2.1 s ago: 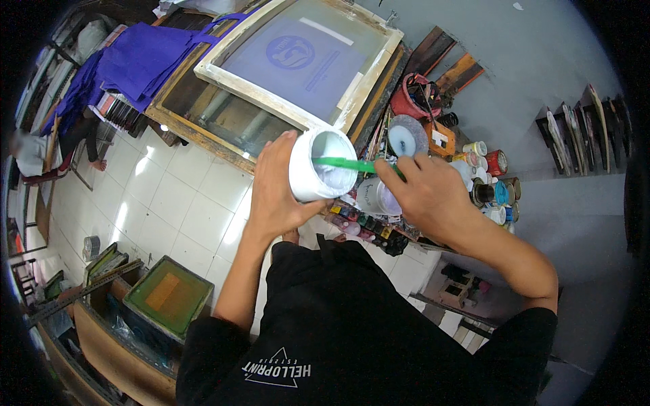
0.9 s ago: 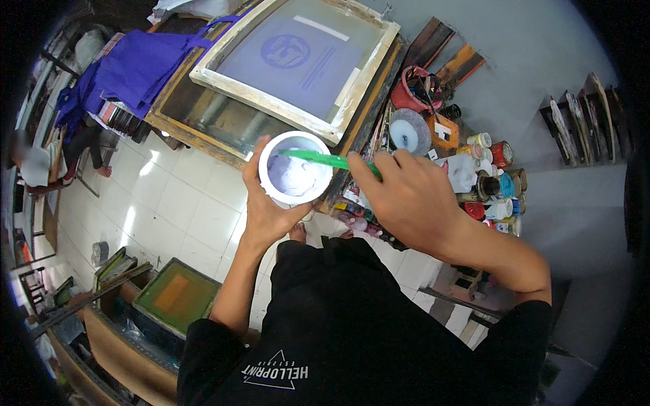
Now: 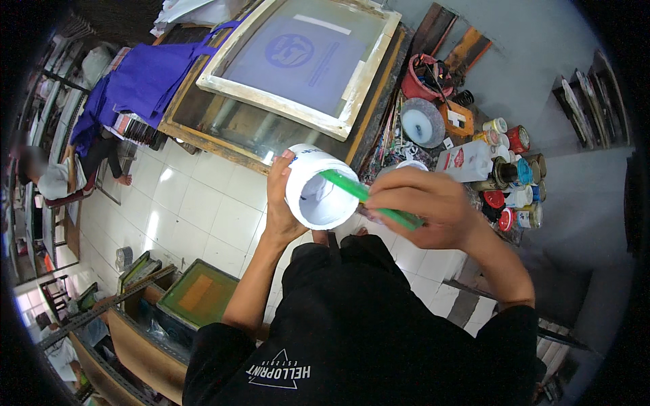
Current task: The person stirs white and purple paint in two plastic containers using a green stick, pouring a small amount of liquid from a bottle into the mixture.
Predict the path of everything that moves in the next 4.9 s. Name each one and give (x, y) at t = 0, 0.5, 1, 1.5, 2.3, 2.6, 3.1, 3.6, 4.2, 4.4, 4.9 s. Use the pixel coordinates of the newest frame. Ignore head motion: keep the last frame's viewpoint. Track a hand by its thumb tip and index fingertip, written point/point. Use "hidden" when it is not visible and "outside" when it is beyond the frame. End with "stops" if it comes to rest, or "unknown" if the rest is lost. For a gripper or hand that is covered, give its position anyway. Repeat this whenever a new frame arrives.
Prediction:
white plastic paint tub: (321, 189) (321, 162) (323, 150) (320, 143) stops
white plastic paint tub: (406, 170) (406, 170) (406, 170) (406, 170) (414, 187) (426, 199) (364, 252) (228, 186) (212, 134) (207, 137) (201, 140)
green plastic stirring stick: (366, 196) (404, 151) (418, 122) (483, 180) (413, 183) (432, 196) (393, 250) (253, 217) (226, 146) (220, 133) (222, 141)
left hand: (332, 209)/(289, 166) (335, 193)/(294, 138) (343, 182)/(299, 128) (308, 201)/(286, 184) (407, 214)/(396, 166) (416, 223)/(408, 174) (351, 261)/(308, 207) (253, 220)/(218, 153) (231, 170)/(231, 105) (228, 171)/(231, 108) (231, 167)/(218, 105)
right hand: (376, 220)/(363, 203) (413, 155)/(407, 145) (484, 120)/(470, 113) (518, 180)/(509, 176) (427, 201)/(425, 187) (456, 209)/(452, 198) (405, 259)/(397, 250) (278, 239)/(253, 225) (240, 168)/(222, 155) (224, 156)/(212, 144) (226, 159)/(215, 145)

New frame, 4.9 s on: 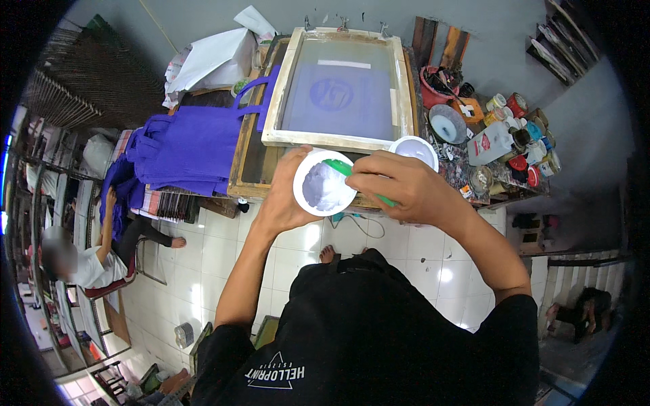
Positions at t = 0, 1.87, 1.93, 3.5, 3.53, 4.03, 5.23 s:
white plastic paint tub: (325, 184) (363, 132) (364, 131) (335, 172) (336, 171) (353, 167) (378, 95)
green plastic stirring stick: (354, 178) (407, 161) (410, 161) (448, 156) (450, 156) (478, 140) (455, 99)
left hand: (330, 207)/(315, 151) (348, 149)/(334, 98) (352, 152)/(336, 99) (351, 208)/(307, 152) (351, 208)/(309, 151) (357, 198)/(328, 149) (337, 123)/(342, 39)
right hand: (360, 193)/(352, 183) (425, 162)/(414, 154) (432, 166)/(422, 158) (464, 168)/(460, 159) (466, 167)/(463, 158) (516, 128)/(513, 126) (443, 104)/(446, 91)

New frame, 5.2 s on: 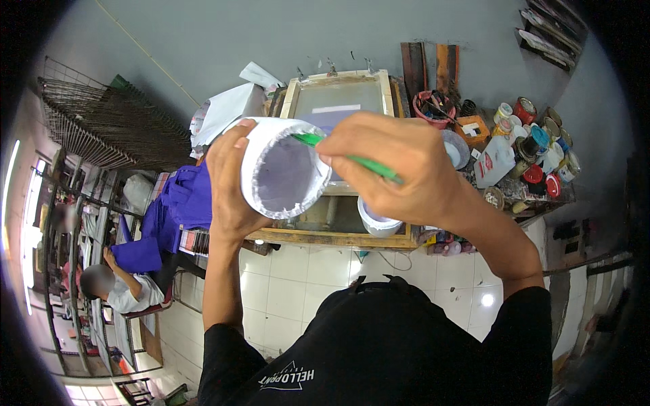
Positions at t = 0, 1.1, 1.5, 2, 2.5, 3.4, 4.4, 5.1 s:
white plastic paint tub: (284, 167) (306, 206) (327, 221) (322, 230) (316, 233) (250, 166) (275, 165) (312, 164)
green plastic stirring stick: (343, 155) (311, 199) (319, 207) (314, 220) (317, 223) (290, 174) (326, 185) (376, 184)
left hand: (292, 183)/(244, 136) (330, 231)/(285, 197) (333, 253)/(312, 197) (329, 263)/(305, 204) (327, 263)/(292, 209) (258, 170)/(204, 137) (274, 163)/(232, 145) (325, 188)/(275, 144)
right hand: (331, 164)/(329, 152) (310, 201)/(309, 196) (320, 215)/(314, 213) (317, 231)/(308, 223) (321, 231)/(313, 227) (299, 192)/(276, 179) (343, 183)/(339, 178) (415, 193)/(409, 187)

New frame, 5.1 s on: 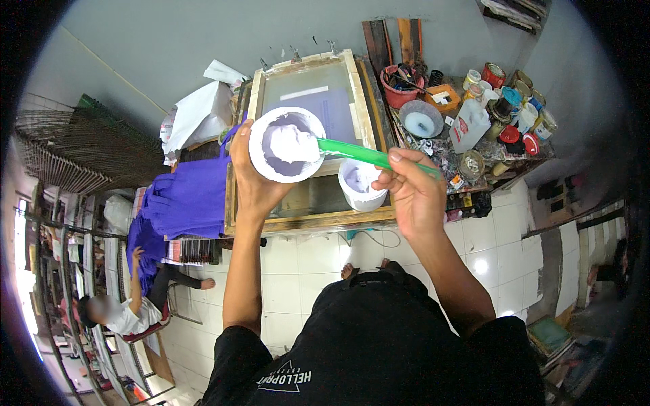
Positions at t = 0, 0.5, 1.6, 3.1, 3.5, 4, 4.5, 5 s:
white plastic paint tub: (287, 144) (307, 163) (299, 206) (316, 196) (291, 176) (277, 177) (259, 147) (229, 141)
green plastic stirring stick: (355, 153) (418, 148) (402, 157) (421, 121) (326, 166) (315, 177) (292, 133) (272, 130)
left hand: (303, 167)/(248, 128) (324, 190)/(272, 152) (321, 227)/(273, 200) (328, 219)/(296, 176) (297, 216)/(271, 144) (280, 219)/(256, 133) (268, 168)/(218, 104) (261, 152)/(164, 128)
right hand: (397, 156)/(390, 152) (481, 150)/(472, 143) (415, 163)/(409, 153) (471, 84)/(469, 81) (330, 177)/(319, 170) (358, 191)/(314, 185) (317, 151)/(302, 140) (279, 149)/(257, 138)

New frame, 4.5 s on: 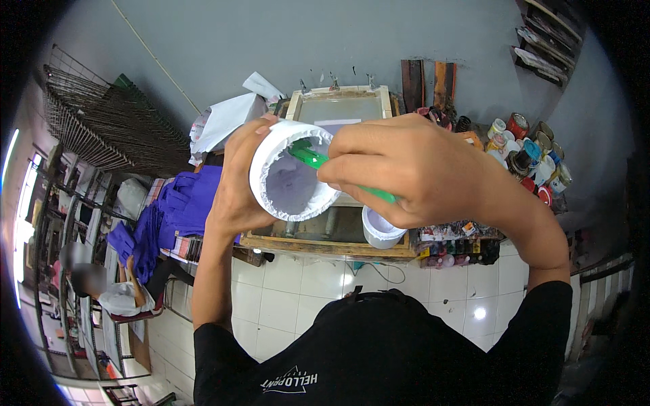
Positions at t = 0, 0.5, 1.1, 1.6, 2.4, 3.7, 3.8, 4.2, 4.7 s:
white plastic paint tub: (296, 172) (269, 161) (267, 158) (255, 160) (291, 149) (305, 223) stops
green plastic stirring stick: (335, 170) (323, 168) (327, 172) (328, 173) (345, 172) (403, 227) (398, 228) (415, 216) (430, 200)
left hand: (300, 193)/(269, 126) (296, 177)/(214, 137) (288, 167)/(213, 148) (270, 155)/(210, 155) (305, 165)/(256, 139) (328, 243)/(285, 215) (330, 242)/(287, 214) (328, 264)/(292, 254) (321, 249)/(280, 235)
right hand: (354, 190)/(343, 178) (325, 185)/(310, 173) (329, 184)/(316, 169) (322, 174)/(318, 165) (366, 170)/(355, 165) (412, 235)/(409, 226) (407, 243)/(401, 237) (425, 229)/(417, 219) (448, 212)/(441, 201)

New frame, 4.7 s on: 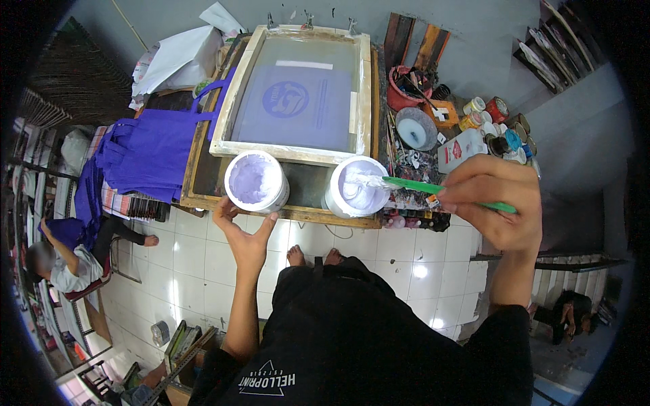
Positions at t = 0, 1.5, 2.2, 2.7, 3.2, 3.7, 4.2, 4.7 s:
white plastic paint tub: (256, 183) (276, 183) (232, 238) (248, 200) (209, 135) (200, 105) (184, 103) (194, 105)
green plastic stirring stick: (432, 190) (397, 148) (284, 319) (256, 169) (271, 129) (256, 102) (273, 104) (294, 131)
left hand: (274, 214)/(226, 196) (289, 219)/(248, 146) (190, 279)/(263, 168) (212, 252)/(265, 128) (226, 178)/(165, 67) (218, 136)/(149, 44) (218, 114)/(116, 80) (221, 106)/(135, 101)
right hand: (450, 207)/(447, 196) (431, 145)/(418, 126) (394, 366)/(330, 363) (318, 203)/(263, 188) (301, 161)/(252, 158) (298, 134)/(264, 122) (258, 109)/(261, 86) (289, 129)/(277, 119)

